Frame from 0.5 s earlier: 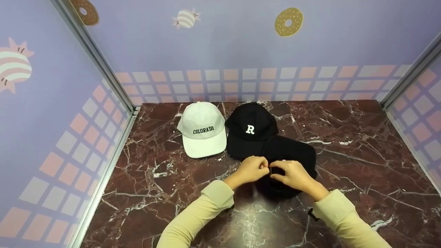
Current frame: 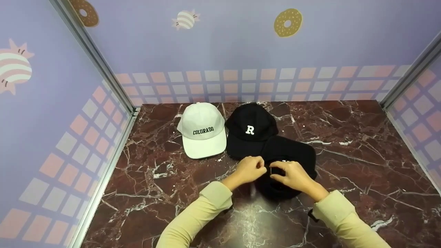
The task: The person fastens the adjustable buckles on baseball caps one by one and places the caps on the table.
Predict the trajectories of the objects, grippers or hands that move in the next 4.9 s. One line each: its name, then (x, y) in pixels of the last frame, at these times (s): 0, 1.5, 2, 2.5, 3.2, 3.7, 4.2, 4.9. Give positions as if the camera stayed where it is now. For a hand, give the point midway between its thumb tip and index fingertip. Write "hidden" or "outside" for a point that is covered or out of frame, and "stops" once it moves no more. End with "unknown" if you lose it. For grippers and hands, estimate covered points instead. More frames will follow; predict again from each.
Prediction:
left hand: (259, 166) (259, 167) (258, 167) (253, 166) (251, 165) (251, 164) (251, 164) (250, 146)
right hand: (268, 169) (267, 169) (267, 168) (268, 167) (267, 168) (290, 181) (301, 184) (303, 148)

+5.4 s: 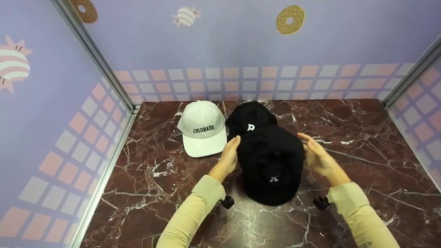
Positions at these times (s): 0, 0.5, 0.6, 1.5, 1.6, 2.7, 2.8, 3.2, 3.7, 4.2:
black baseball cap with white X logo: (271, 164) (267, 174) (268, 174) (265, 179) (265, 181) (266, 189) (266, 189) (266, 188) (266, 190) hidden
left hand: (238, 134) (241, 145) (242, 146) (243, 162) (242, 161) (245, 158) (248, 158) (253, 158) (254, 160) unknown
right hand: (298, 136) (284, 150) (283, 152) (285, 162) (285, 163) (280, 158) (277, 157) stops

